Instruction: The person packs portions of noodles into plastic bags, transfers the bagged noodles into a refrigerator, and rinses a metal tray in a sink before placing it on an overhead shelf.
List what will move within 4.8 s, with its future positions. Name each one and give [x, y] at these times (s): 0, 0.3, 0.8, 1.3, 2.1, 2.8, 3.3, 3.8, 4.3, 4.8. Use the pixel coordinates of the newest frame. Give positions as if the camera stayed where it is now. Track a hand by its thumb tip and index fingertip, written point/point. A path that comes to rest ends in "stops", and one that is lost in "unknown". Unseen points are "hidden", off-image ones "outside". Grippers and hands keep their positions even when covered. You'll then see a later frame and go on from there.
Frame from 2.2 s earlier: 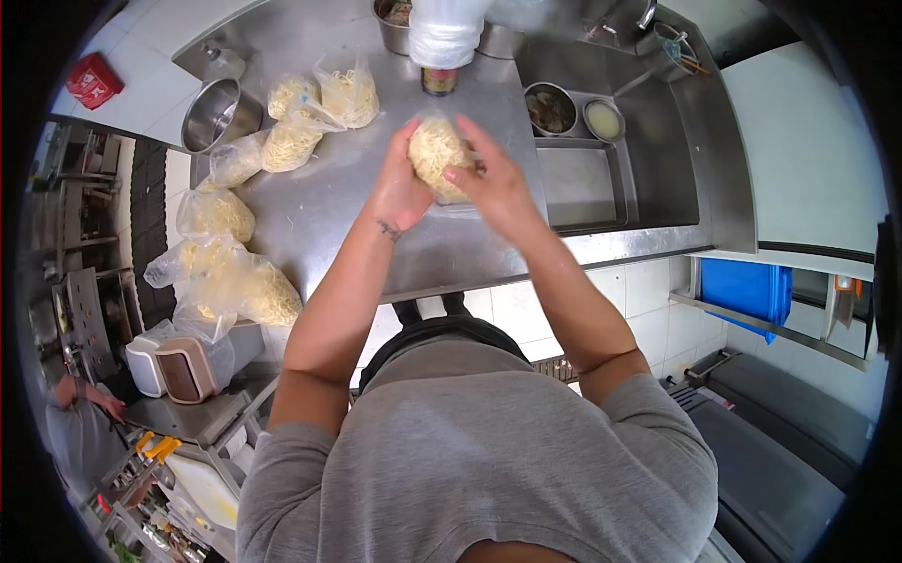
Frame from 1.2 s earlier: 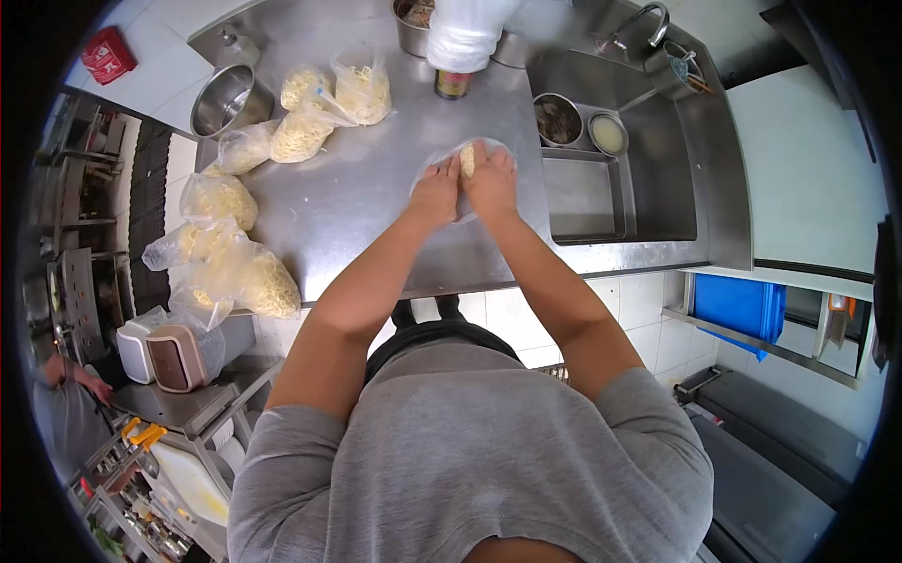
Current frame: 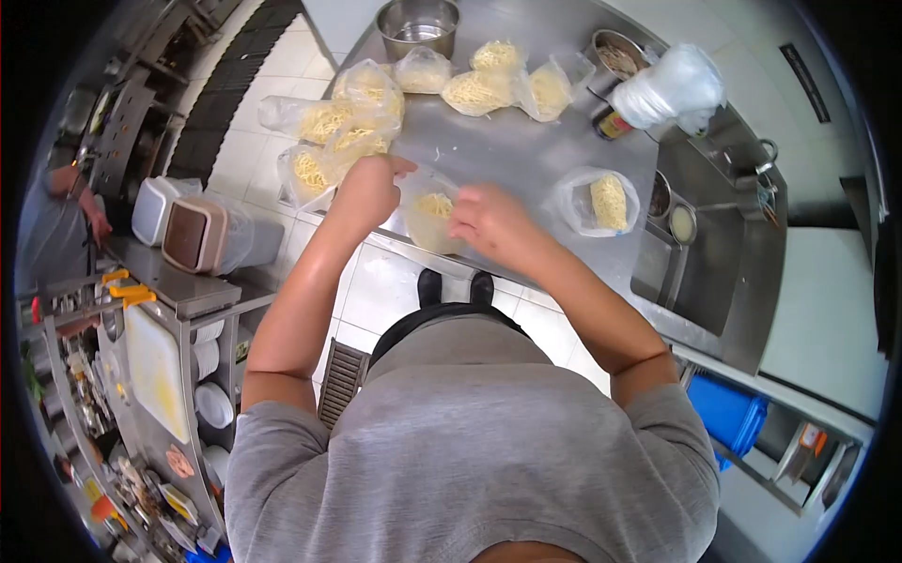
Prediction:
small bag of noodles: [431, 215] [463, 216] [453, 217] [487, 228] [610, 277] [585, 188] stops
small bag of noodles: [355, 146] [355, 146] [355, 146] [355, 146] [355, 146] [355, 146] [355, 146] [369, 159] [456, 199] [430, 192]
left hand: [389, 189]/[410, 172] [427, 199]/[451, 185] [424, 199]/[445, 202] [478, 230]/[492, 220] [625, 250]/[632, 239] [572, 206]/[576, 176] [482, 159]/[475, 128] [350, 155]/[350, 144] [410, 193]/[414, 185] [424, 188]/[434, 178]
right hand: [454, 233]/[460, 226] [489, 241]/[495, 219] [457, 227]/[450, 220] [515, 199]/[520, 206] [636, 264]/[600, 235] [585, 203]/[600, 179] [573, 173]/[580, 146] [411, 131]/[413, 131] [456, 206]/[460, 184] [442, 178]/[436, 175]

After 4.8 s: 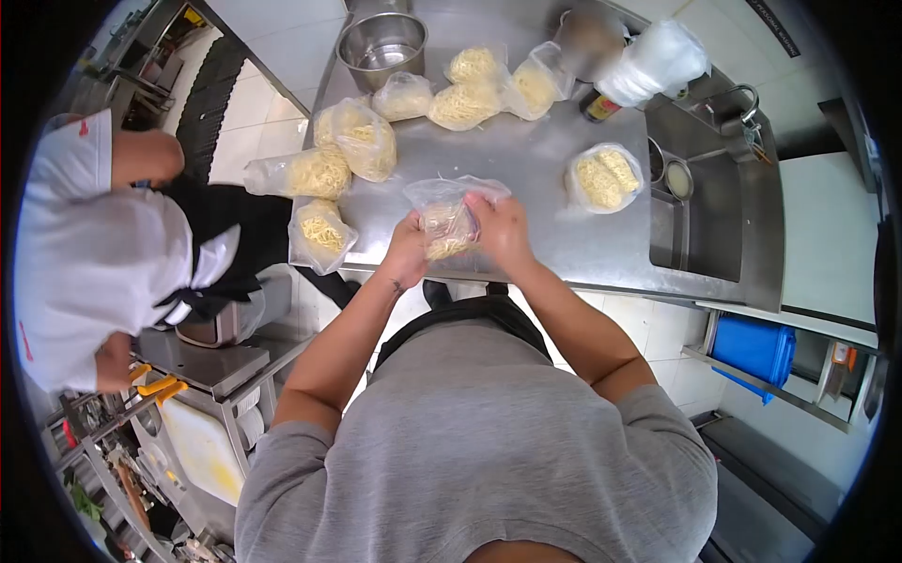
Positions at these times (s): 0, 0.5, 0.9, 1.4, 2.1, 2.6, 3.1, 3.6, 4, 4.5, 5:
large clear plastic bag: [605, 179] [605, 179] [605, 179] [605, 179] [596, 173] [594, 185] [597, 187] [591, 186] [615, 189] [623, 197] [627, 184]
small bag of noodles: [448, 222] [491, 224] [548, 215] [620, 252] [621, 184] [579, 192] [588, 191] [579, 180] [576, 190] [584, 189] [592, 187]
left hand: [448, 225]/[452, 210] [480, 216]/[495, 213] [571, 210]/[555, 180] [652, 212]/[641, 216] [577, 193]/[568, 194] [557, 189]/[557, 185] [566, 192]/[566, 191] [566, 213]/[561, 209] [587, 180]/[581, 175] [634, 199]/[621, 185] [655, 208]/[655, 204]
right hand: [465, 211]/[458, 208] [521, 205]/[522, 197] [590, 198]/[589, 207] [651, 238]/[601, 225] [640, 178]/[627, 156] [589, 204]/[589, 182] [595, 189]/[586, 180] [583, 189]/[589, 174] [578, 193]/[575, 188] [607, 197]/[601, 189] [657, 193]/[670, 180]

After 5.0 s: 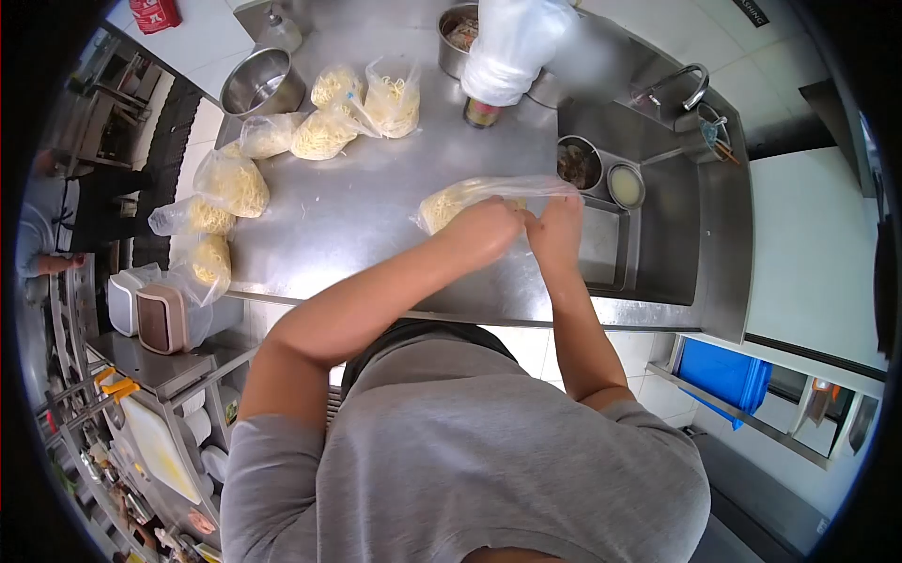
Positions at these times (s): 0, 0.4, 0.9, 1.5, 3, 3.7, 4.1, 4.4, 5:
large clear plastic bag: [493, 201] [507, 220] [487, 212] [510, 196] [510, 196] [510, 196] [510, 196] [510, 196] [485, 216]
small bag of noodles: [233, 183] [233, 183] [233, 183] [233, 183] [264, 247] [338, 273] [472, 346] [548, 180] [468, 219]
left hand: [508, 232]/[512, 226] [510, 229]/[521, 221] [507, 221]/[504, 221] [254, 190]/[248, 169] [244, 268]/[247, 241] [296, 292]/[280, 282] [449, 327]/[444, 308] [447, 225]/[455, 193] [437, 260]/[441, 195]
right hand: [529, 210]/[546, 192] [552, 223]/[576, 223] [525, 209]/[523, 198] [301, 215]/[284, 184] [240, 223]/[247, 212] [326, 309]/[339, 256] [496, 342]/[424, 273] [521, 217]/[541, 148] [472, 217]/[470, 197]

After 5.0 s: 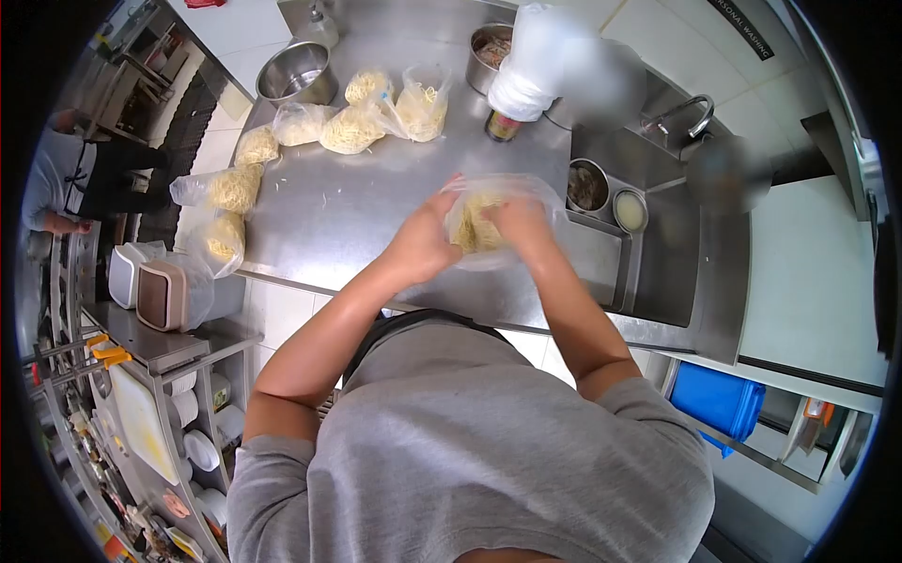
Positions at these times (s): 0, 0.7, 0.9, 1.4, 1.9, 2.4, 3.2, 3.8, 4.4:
small bag of noodles: [483, 221] [510, 220] [518, 219] [518, 219] [518, 219] [518, 219] [518, 219] [518, 219] hidden
small bag of noodles: [223, 239] [223, 239] [221, 242] [278, 250] [276, 269] [304, 245] [465, 296] [465, 202] [462, 219]
left hand: [458, 248]/[467, 190] [239, 223]/[232, 208] [212, 266]/[204, 247] [230, 261]/[238, 235] [258, 252]/[280, 249] [258, 267]/[281, 235] [475, 258]/[471, 244] [464, 227]/[472, 171] [447, 222]/[458, 178]
right hand: [488, 219]/[487, 201] [465, 221]/[461, 206] [323, 267]/[305, 257] [288, 232]/[265, 199] [267, 255]/[266, 246] [310, 214]/[320, 212] [482, 282]/[420, 232] [465, 213]/[479, 191] [498, 215]/[499, 200]

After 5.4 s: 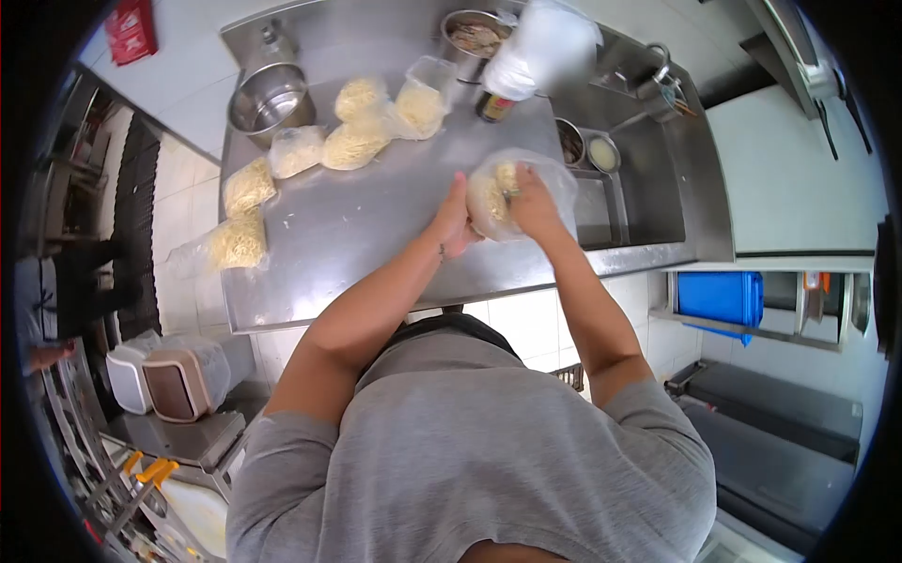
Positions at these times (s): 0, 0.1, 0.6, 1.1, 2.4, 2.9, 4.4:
large clear plastic bag: [519, 194] [503, 196] [511, 201] [511, 201] [511, 201] [511, 201] [553, 178]
small bag of noodles: [237, 242] [237, 242] [237, 242] [341, 257] [354, 282] [373, 267] [542, 162]
left hand: [470, 184]/[477, 188] [430, 200]/[434, 203] [188, 250]/[192, 244] [281, 273]/[275, 265] [310, 289]/[326, 272] [355, 320]/[351, 263] [594, 141]/[585, 139]
right hand: [513, 192]/[522, 169] [528, 181]/[531, 162] [326, 252]/[308, 238] [361, 238]/[352, 236] [340, 305]/[328, 290] [377, 238]/[379, 224] [570, 164]/[579, 148]

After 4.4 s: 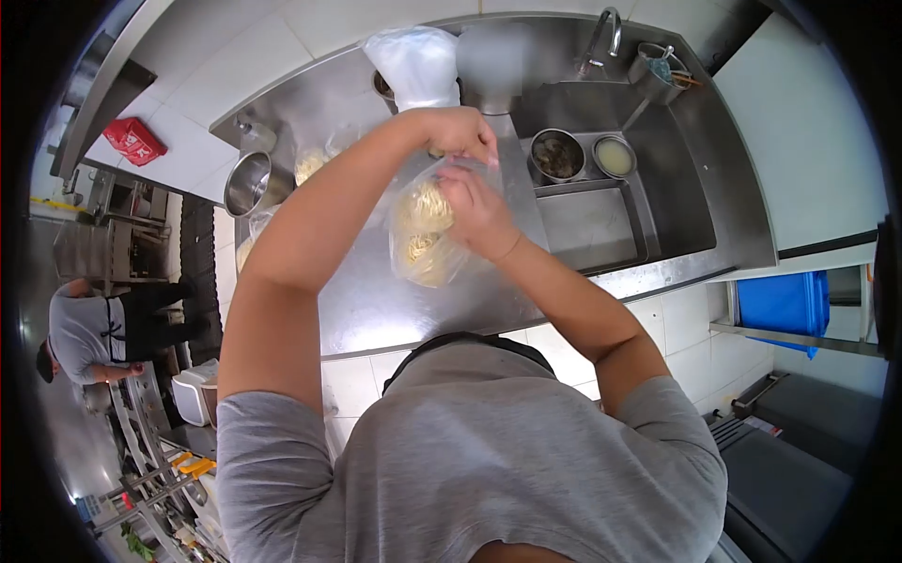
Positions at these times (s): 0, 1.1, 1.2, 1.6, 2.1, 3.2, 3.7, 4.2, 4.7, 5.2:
large clear plastic bag: [440, 222] [460, 233] [458, 232] [452, 225] [456, 230] [460, 249] [442, 230] [430, 230] stops
small bag of noodles: [430, 207] [442, 222] [436, 218] [442, 197] [465, 190] [463, 209] hidden hidden hidden hidden
small bag of noodles: [317, 210] [317, 210] [317, 210] [317, 210] [317, 210] [317, 210] [317, 210] [317, 210] [322, 206] [343, 304]
left hand: [491, 164]/[485, 164] [445, 175]/[445, 178] [433, 164]/[433, 169] [420, 168]/[415, 151] [450, 207]/[460, 173] [449, 217]/[458, 189] [367, 199]/[367, 191] [362, 213]/[358, 232] [288, 204]/[281, 190] [288, 312]/[301, 296]
right hand: [450, 204]/[447, 185] [454, 209]/[452, 197] [450, 212]/[446, 199] [451, 229]/[442, 214] [449, 242]/[442, 228] [458, 255]/[452, 238] [531, 236]/[532, 230] [418, 236]/[406, 233] [309, 259]/[296, 245] [335, 320]/[327, 299]

